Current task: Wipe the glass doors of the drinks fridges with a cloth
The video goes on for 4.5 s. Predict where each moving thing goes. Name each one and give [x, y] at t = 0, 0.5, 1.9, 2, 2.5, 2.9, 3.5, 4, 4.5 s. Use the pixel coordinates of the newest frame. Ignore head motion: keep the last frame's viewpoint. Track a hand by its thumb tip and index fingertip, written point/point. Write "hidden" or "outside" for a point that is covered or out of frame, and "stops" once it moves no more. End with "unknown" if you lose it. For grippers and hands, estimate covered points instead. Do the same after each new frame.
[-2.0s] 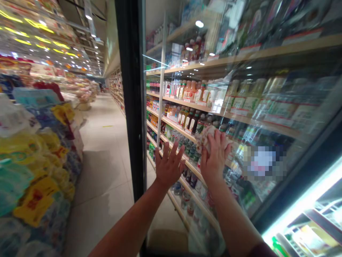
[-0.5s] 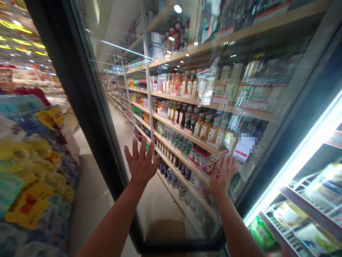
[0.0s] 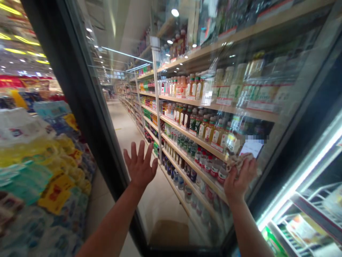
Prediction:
crumpled beige patterned cloth: [242, 163] [226, 145] [181, 110] [186, 119] [221, 136] [244, 136] [259, 150] [216, 148] [192, 141]
right hand: [234, 166]/[249, 157] [214, 152]/[229, 138] [175, 127]/[176, 106] [179, 132]/[180, 112] [213, 142]/[222, 125] [232, 144]/[245, 128] [247, 152]/[266, 140] [205, 157]/[213, 143] [185, 152]/[188, 136]

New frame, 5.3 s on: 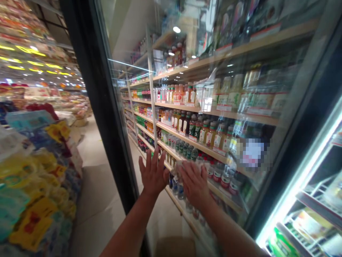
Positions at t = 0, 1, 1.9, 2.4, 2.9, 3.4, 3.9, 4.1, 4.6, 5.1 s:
crumpled beige patterned cloth: [191, 170] [245, 150] [269, 160] [229, 162] [202, 160] [174, 161] [157, 150] [149, 146] [158, 150] [182, 152]
left hand: [168, 169]/[164, 153] [165, 162]/[165, 150] [164, 168]/[165, 156] [165, 168]/[166, 155] [166, 167]/[166, 154] [171, 169]/[175, 159] unknown
right hand: [186, 178]/[179, 167] [233, 161]/[241, 149] [258, 166]/[273, 155] [222, 170]/[229, 159] [195, 172]/[196, 159] [184, 174]/[185, 158] [201, 173]/[202, 161] [201, 175]/[201, 163] [202, 178]/[199, 165] [203, 181]/[199, 170]

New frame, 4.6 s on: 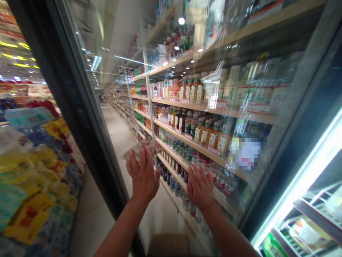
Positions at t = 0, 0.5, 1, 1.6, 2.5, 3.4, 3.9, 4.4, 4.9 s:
crumpled beige patterned cloth: [141, 151] [167, 153] [155, 142] [130, 160] [142, 188] [152, 152] [176, 138] [182, 146] [170, 156]
left hand: [159, 164]/[149, 147] [182, 168]/[178, 150] [168, 156]/[162, 137] [148, 174]/[143, 157] [154, 192]/[149, 183] [164, 165]/[158, 145] [183, 158]/[184, 136] [187, 164]/[190, 143] [175, 181]/[183, 166]
right hand: [191, 181]/[189, 167] [192, 184]/[188, 172] [196, 185]/[192, 173] [200, 185]/[195, 173] [200, 185]/[196, 172] [200, 185]/[197, 173] [201, 186]/[196, 174] stops

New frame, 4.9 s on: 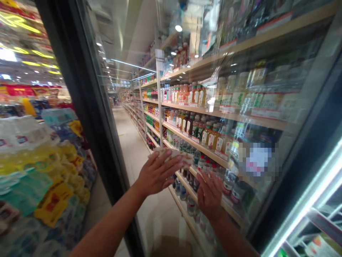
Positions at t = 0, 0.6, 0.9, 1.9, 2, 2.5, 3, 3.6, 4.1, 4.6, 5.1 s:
crumpled beige patterned cloth: [173, 157] [170, 157] [208, 146] [225, 162] [240, 150] [252, 156] [255, 161] [222, 168] [200, 172] [201, 181] [225, 192]
left hand: [177, 182]/[185, 167] [158, 184]/[158, 174] [169, 165]/[165, 150] [170, 160]/[168, 147] [170, 160]/[168, 147] [170, 160]/[169, 148] [170, 161]/[168, 148] [170, 162]/[169, 148] [168, 164]/[169, 149] [167, 161]/[169, 147] [166, 158]/[168, 146]
right hand: [201, 188]/[196, 176] [164, 172]/[159, 161] [195, 160]/[195, 147] [215, 168]/[219, 154] [222, 163]/[227, 149] [230, 167]/[236, 154] [235, 173]/[244, 161] [208, 181]/[211, 170] [187, 181]/[187, 169] [191, 189]/[188, 178] [218, 198]/[213, 186]

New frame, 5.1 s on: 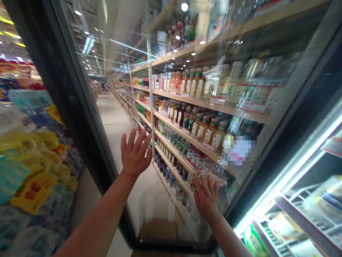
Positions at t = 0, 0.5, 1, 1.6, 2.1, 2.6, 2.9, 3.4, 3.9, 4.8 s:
crumpled beige patterned cloth: [207, 180] [221, 180] [238, 172] [237, 140] [201, 132] [170, 134] [154, 150] [147, 164] [139, 156] [118, 147]
left hand: [151, 148]/[152, 136] [151, 149]/[152, 137] [149, 152]/[150, 139] [149, 152]/[152, 139] [150, 152]/[152, 139] [146, 163]/[139, 154] [152, 163]/[157, 148] [151, 170]/[153, 160] [147, 167]/[152, 156] [138, 161]/[125, 149]
right hand: [200, 186]/[196, 175] [211, 184]/[215, 174] [223, 176]/[230, 164] [217, 153]/[227, 138] [186, 148]/[189, 132] [157, 149]/[153, 134] [157, 169]/[147, 156] [177, 169]/[180, 157] [179, 170]/[179, 157] [178, 170]/[176, 158]

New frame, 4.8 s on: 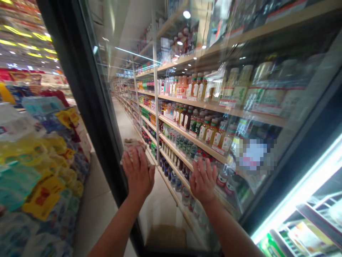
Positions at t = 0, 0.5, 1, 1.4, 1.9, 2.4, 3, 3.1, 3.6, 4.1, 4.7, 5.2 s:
crumpled beige patterned cloth: [135, 151] [147, 153] [152, 159] [140, 144] [143, 148] [149, 151] [171, 162] [173, 151] [195, 174] [250, 180] [259, 175] [242, 162]
left hand: [153, 165]/[143, 153] [164, 167]/[156, 155] [167, 170]/[161, 156] [161, 162]/[153, 148] [161, 165]/[154, 151] [167, 166]/[161, 153] [182, 177]/[181, 161] [185, 179]/[181, 158] [181, 187]/[182, 174] [170, 171]/[169, 160] [170, 166]/[172, 154] [172, 167]/[170, 155]
right hand: [194, 174]/[193, 161] [195, 176]/[193, 162] [196, 176]/[194, 163] [197, 176]/[194, 163] [197, 177]/[195, 163] [198, 177]/[194, 165] [198, 181]/[194, 171] [195, 182]/[193, 174] [189, 180]/[187, 170] [241, 184]/[254, 174] [250, 176]/[268, 171] [229, 172]/[243, 160]

